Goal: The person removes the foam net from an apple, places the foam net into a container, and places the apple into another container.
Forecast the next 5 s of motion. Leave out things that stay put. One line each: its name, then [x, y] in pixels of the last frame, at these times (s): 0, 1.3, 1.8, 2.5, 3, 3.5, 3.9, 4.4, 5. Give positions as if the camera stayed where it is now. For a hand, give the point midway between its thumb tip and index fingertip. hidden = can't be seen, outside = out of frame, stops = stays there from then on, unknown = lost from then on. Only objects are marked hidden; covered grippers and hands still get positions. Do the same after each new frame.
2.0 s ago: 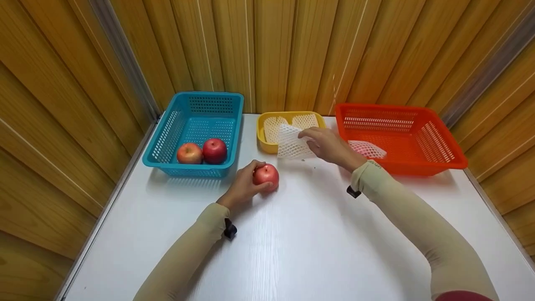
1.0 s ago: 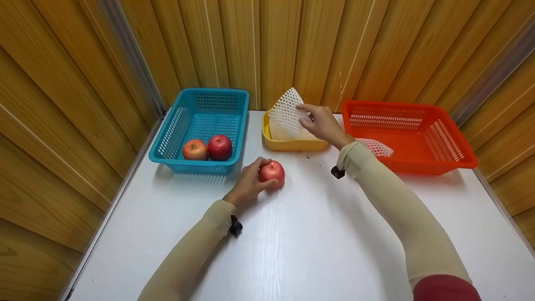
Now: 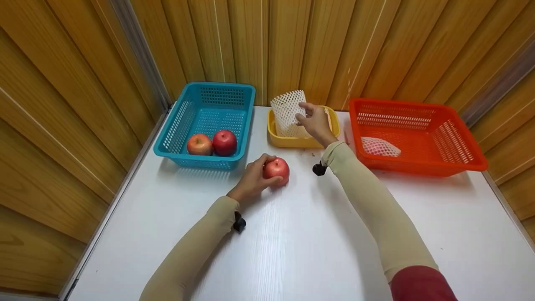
red apple: [277, 171] [276, 170] [276, 170] [277, 170] [277, 170] [276, 168] [274, 160] [262, 146] [241, 130]
left hand: [285, 171] [284, 171] [285, 171] [285, 172] [286, 172] [286, 168] [285, 160] [273, 147] [252, 131]
right hand: [302, 112] [293, 126] [285, 130] unknown

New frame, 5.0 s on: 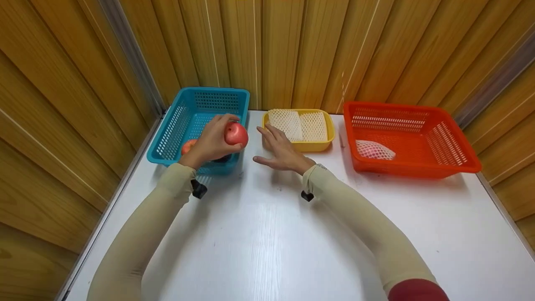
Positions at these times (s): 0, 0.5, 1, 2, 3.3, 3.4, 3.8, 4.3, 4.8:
red apple: [235, 135] [219, 126] [208, 122] [197, 124] [197, 128] [197, 129] [198, 135] stops
left hand: [246, 136] [228, 127] [217, 121] [205, 121] [202, 126] [203, 128] [205, 134] stops
right hand: [260, 146] [249, 151] [239, 152] [233, 153] stops

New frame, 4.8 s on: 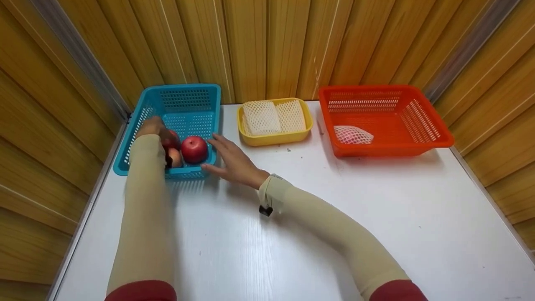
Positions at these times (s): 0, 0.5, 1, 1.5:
left hand: [176, 140] [175, 126] [180, 111] [193, 100]
right hand: [209, 155] [215, 149] [230, 140] [250, 123]

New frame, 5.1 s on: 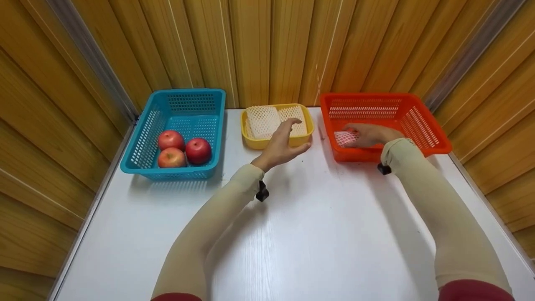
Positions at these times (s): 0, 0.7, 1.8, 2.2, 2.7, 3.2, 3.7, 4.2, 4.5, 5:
red apple: [347, 139] [350, 139] [352, 139] [352, 139] [353, 139] [351, 139] [349, 139] [350, 137] [352, 135] [356, 130]
white foam net: [346, 138] [350, 139] [352, 139] [352, 139] [353, 139] [351, 139] [349, 139] [350, 137] [352, 134] [356, 130]
left hand: [310, 135] [333, 141] [343, 143] [342, 143] unknown
right hand: [346, 142] [352, 141] [355, 142] [355, 142] [355, 142] [353, 142] [349, 143] [350, 142] [352, 139] [355, 132]

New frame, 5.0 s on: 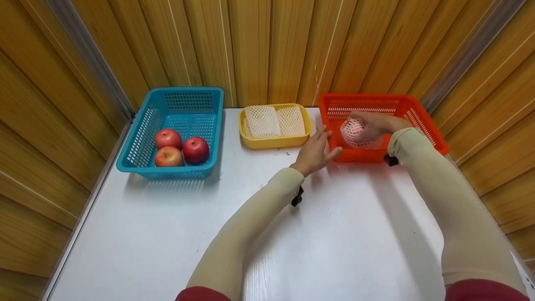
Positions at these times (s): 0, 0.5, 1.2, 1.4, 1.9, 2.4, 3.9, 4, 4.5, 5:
red apple: [354, 130] [358, 127] [359, 125] [360, 124] [359, 123] [346, 124] [291, 147] [288, 150] [279, 158] [273, 164]
white foam net: [354, 131] [358, 129] [359, 127] [360, 126] [358, 124] [344, 125] [290, 147] [287, 150] [277, 158] [272, 164]
left hand: [342, 144] [337, 142] [314, 137] [304, 137] [280, 142] [268, 146] [252, 156] [251, 157] stops
right hand: [353, 133] [357, 129] [358, 127] [358, 126] [359, 120] [346, 124] [293, 151] [290, 153] [279, 160] [273, 165]

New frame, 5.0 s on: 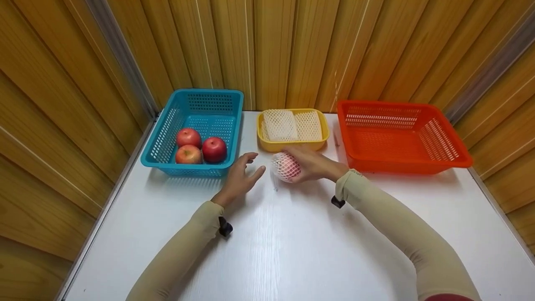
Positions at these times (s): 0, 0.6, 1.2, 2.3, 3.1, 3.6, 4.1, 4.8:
white foam net: [287, 167] [284, 170] [285, 171] [285, 171] [289, 172] [292, 172] [293, 173] [297, 173]
left hand: [267, 163] [265, 164] [266, 165] [270, 172] [276, 174] [278, 172] [279, 171] [292, 173]
right hand: [288, 168] [287, 171] [287, 172] [286, 172] [295, 172] [303, 173] [309, 175] [317, 177]

